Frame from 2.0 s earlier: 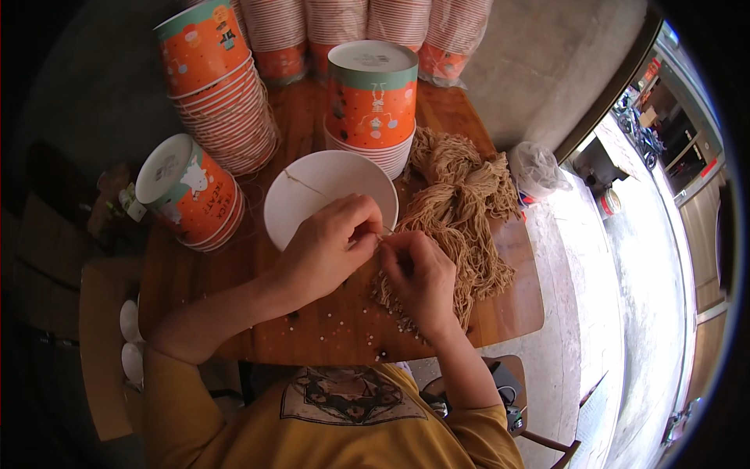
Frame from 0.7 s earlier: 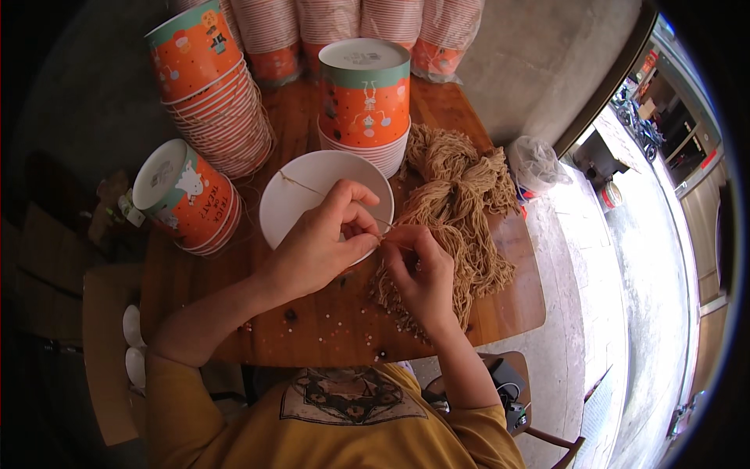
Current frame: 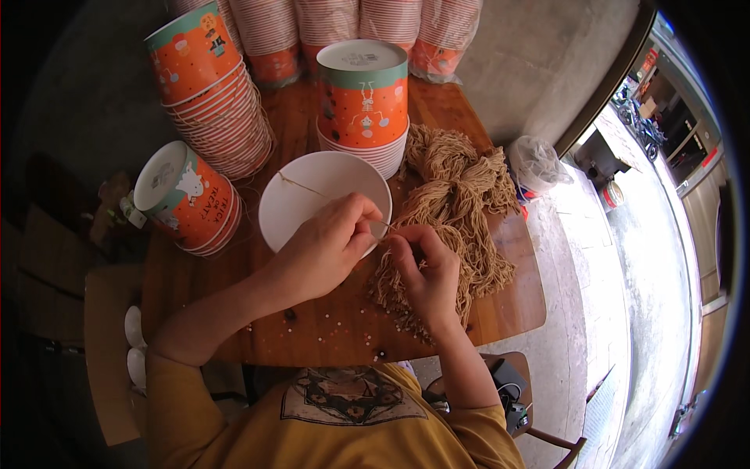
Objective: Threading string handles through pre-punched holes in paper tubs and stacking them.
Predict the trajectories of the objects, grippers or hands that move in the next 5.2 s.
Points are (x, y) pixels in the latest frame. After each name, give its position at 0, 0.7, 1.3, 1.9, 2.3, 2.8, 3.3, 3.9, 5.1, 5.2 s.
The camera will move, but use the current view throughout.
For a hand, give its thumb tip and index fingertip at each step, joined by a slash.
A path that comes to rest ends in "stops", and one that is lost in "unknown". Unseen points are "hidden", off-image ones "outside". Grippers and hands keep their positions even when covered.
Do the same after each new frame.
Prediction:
left hand: (367, 240)/(372, 220) (364, 236)/(365, 231) (361, 232)/(363, 229) (353, 229)/(352, 227) (356, 233)/(358, 230) (368, 249)/(374, 242) (370, 249)/(369, 245) (371, 252)/(368, 245) (381, 258)/(376, 249) (381, 255)/(374, 249)
right hand: (394, 242)/(398, 239) (380, 258)/(392, 243) (384, 253)/(393, 244) (383, 263)/(393, 252) (384, 262)/(392, 249) (390, 255)/(389, 251) (385, 261)/(394, 250) (391, 258)/(396, 253) stops

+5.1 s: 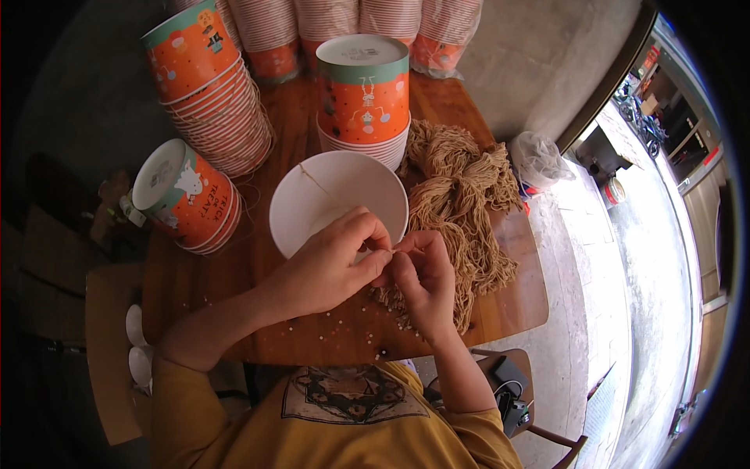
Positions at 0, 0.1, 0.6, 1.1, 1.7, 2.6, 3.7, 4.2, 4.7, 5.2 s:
orange Halloween paper tub: (337, 203) (337, 203) (341, 205) (338, 205) (341, 206) (332, 210) (323, 203) (315, 204) (143, 273) (170, 187)
piece of tan twine: (328, 193) (329, 195) (333, 196) (330, 196) (332, 190) (332, 190) (359, 215) (328, 194) hidden hidden
left hand: (383, 256)/(378, 247) (383, 253)/(375, 247) (387, 253)/(381, 249) (389, 253)/(384, 255) (384, 257)/(374, 247) (356, 252)/(352, 242) (357, 266)/(350, 251) (314, 258)/(314, 250) (94, 220)/(106, 184) (114, 230)/(117, 215)
right hand: (396, 254)/(399, 247) (394, 255)/(399, 247) (395, 255)/(401, 248) (394, 254)/(398, 244) (399, 251)/(402, 243) (370, 226)/(363, 211) (368, 184)/(362, 176) (369, 201)/(372, 178) (213, 219)/(221, 228) (221, 203)/(224, 215)

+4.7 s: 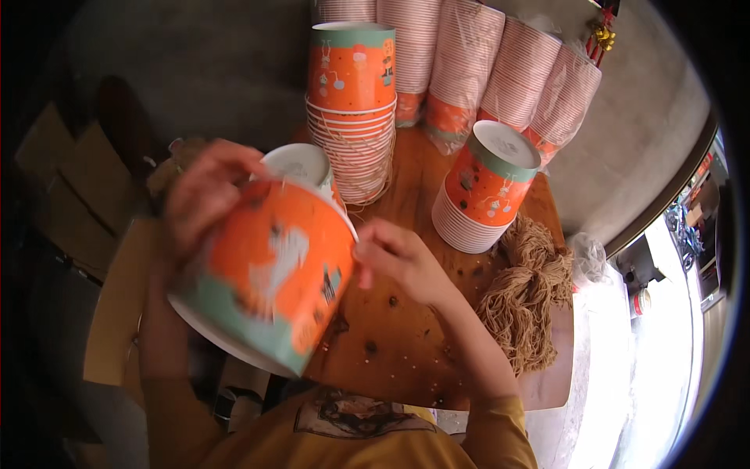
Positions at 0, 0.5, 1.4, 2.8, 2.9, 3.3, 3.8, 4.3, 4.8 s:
orange Halloween paper tub: (270, 272) (289, 189) stops
orange Halloween paper tub: hidden hidden hidden (424, 170) (413, 194) (413, 262) (424, 274) (422, 270) (425, 261)
orange Halloween paper tub: (492, 175) (492, 175) (495, 159) (616, 158) (606, 155) (561, 221) (552, 244) (546, 247) (546, 247)
left hand: (234, 195)/(259, 162) (211, 203)/(220, 189) (444, 230)/(445, 199) (355, 158)/(363, 150) (347, 182)/(355, 176) (385, 238)/(385, 234) (421, 258)/(423, 251) (397, 262)/(431, 240) (415, 256)/(415, 260)
right hand: (356, 247)/(355, 256) (332, 224)/(330, 236) (511, 149)/(517, 136) (652, 192)/(654, 188) (646, 190)/(646, 184) (589, 261)/(583, 253) (556, 289)/(545, 280) (552, 294)/(548, 297) (553, 314)/(551, 315)

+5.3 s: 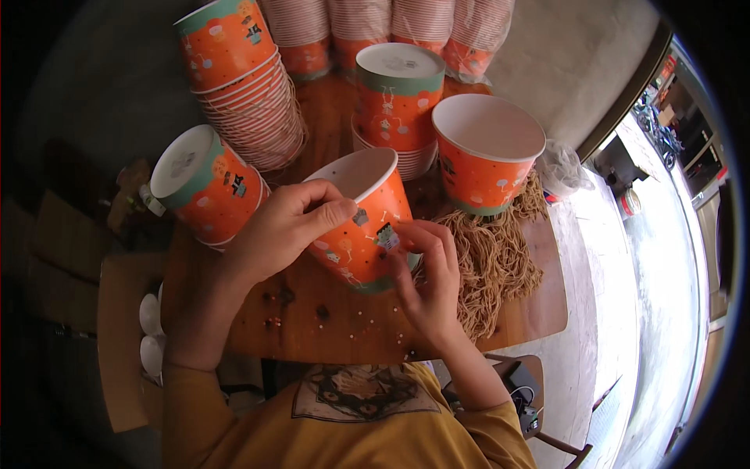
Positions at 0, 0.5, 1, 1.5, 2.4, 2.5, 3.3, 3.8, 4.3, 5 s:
orange Halloween paper tub: (359, 220) (357, 208) (335, 206) (336, 205) (336, 213) (336, 213) (336, 213) (336, 213) (336, 210) (331, 209)
piece of tan twine: hidden hidden hidden hidden (450, 244) (449, 244) (391, 302) (371, 280) (369, 264) (368, 259)
left hand: (352, 205)/(348, 222) (363, 206)/(355, 220) (373, 266)/(355, 258) (380, 265)/(369, 251) (435, 240)/(432, 242) (436, 242)/(433, 246) (314, 354)/(314, 341) (330, 284)/(334, 276) (350, 268)/(359, 249) (357, 254)/(360, 250)
right hand: (393, 256)/(402, 231) (351, 285)/(353, 263) (484, 240)/(488, 236) (470, 252)/(474, 254) (470, 247)/(470, 245) (470, 247)/(470, 245) (320, 356)/(313, 320) (376, 295)/(382, 295) (375, 273)/(383, 273) (371, 265)/(379, 268)

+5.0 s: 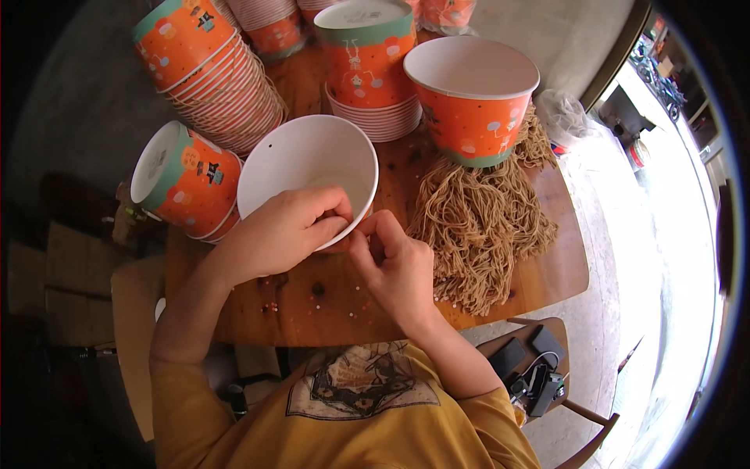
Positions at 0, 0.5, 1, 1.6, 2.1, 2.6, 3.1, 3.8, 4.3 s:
orange Halloween paper tub: (308, 179) (301, 188) (305, 190) (290, 222) (288, 218) (288, 216) (294, 211) (298, 210) (307, 212)
piece of tan twine: (354, 229) (370, 273) (329, 273) (344, 266) (338, 295) (342, 254) (352, 234) (356, 236) (371, 233)
left hand: (340, 224)/(344, 220) (324, 202)/(323, 207) (313, 252)/(321, 230) (330, 280)/(347, 251) (328, 254)/(326, 250) (334, 238)/(344, 237) (344, 228)/(353, 211) (347, 222)/(350, 197) (371, 231)/(376, 232)
right hand: (358, 234)/(368, 236) (312, 298)/(318, 289) (336, 281)/(335, 274) (358, 276)/(361, 274) (332, 313)/(327, 307) (367, 279)/(371, 277) (364, 232)/(362, 234) (357, 235)/(358, 234) (355, 202)/(350, 195)

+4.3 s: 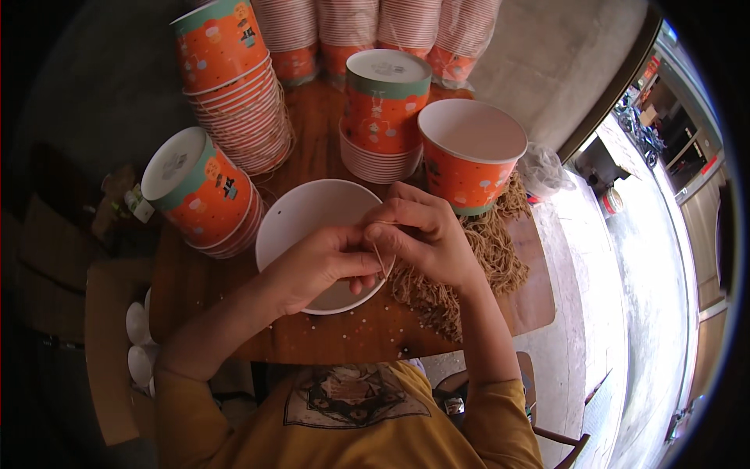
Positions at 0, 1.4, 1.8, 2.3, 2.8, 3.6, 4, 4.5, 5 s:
orange Halloween paper tub: (325, 239) (345, 229) stops
piece of tan twine: (382, 263) (411, 242) (410, 247) (410, 259) (400, 272) (393, 266) (396, 263) (399, 263) (402, 267)
left hand: (381, 261)/(384, 262) (398, 254)/(403, 258) (392, 258)/(400, 247) (393, 264)/(404, 244) (387, 268)/(402, 248) (380, 264)/(382, 254) (389, 264)/(400, 238) (391, 261)/(403, 223) (392, 263)/(413, 223)
right hand: (373, 235)/(369, 229) (401, 277)/(409, 268) (399, 281)/(403, 271) (404, 275)/(421, 229) (405, 271)/(414, 263) (395, 276)/(406, 267) (397, 272)/(407, 264) (405, 264)/(413, 258) (405, 267)/(411, 260)

